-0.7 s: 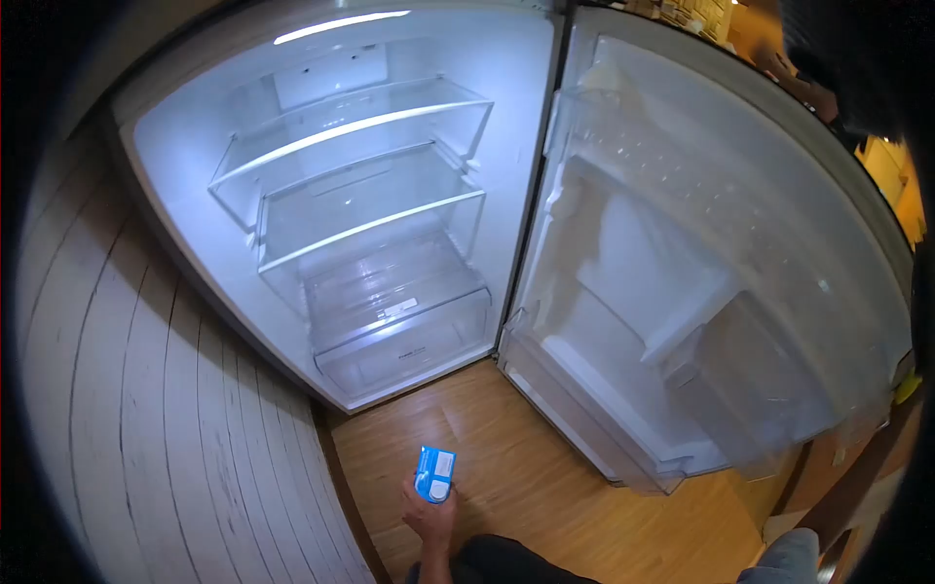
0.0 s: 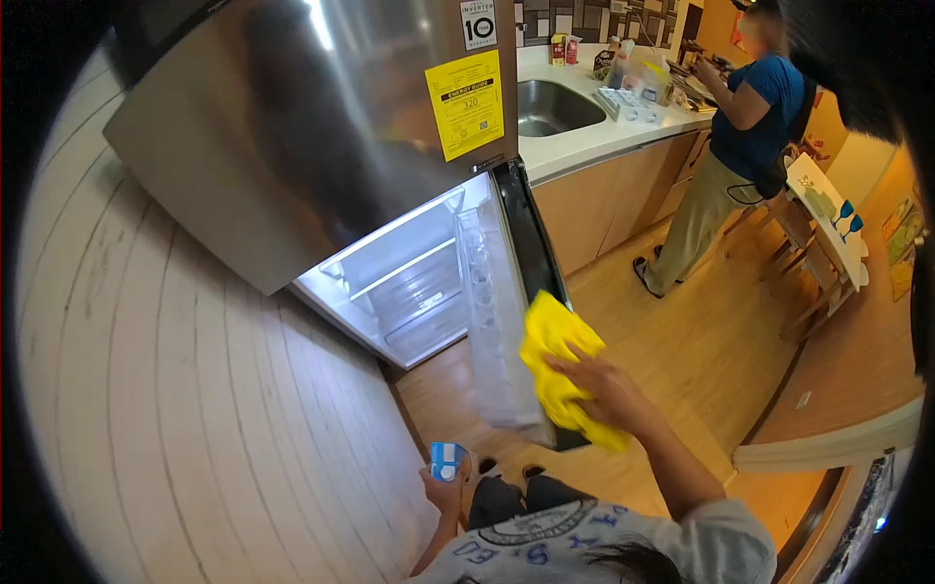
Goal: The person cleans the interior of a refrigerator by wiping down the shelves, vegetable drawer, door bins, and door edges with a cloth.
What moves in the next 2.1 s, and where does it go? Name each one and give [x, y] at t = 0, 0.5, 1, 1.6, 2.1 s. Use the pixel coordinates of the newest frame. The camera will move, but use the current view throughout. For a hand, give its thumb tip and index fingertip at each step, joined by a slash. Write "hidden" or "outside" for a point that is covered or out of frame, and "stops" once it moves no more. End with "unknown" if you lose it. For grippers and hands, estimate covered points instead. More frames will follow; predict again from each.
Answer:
spray bottle with blue and white top: [449, 463] [407, 498] [444, 473] [505, 460] [485, 497]
yellow cleaning cloth: [562, 368] [446, 321] [517, 321] [514, 222] [541, 284]
lower refrigerator door with clear bins: [519, 299] [441, 312] [491, 310] [515, 330] [510, 327]
left hand: [463, 465]/[436, 466] [424, 503]/[396, 500] [460, 478]/[432, 474] [522, 456]/[490, 471] [502, 497]/[471, 505]
right hand: [568, 404]/[553, 368] [436, 318]/[425, 308] [518, 316]/[493, 310] [500, 194]/[498, 184] [535, 267]/[533, 260]

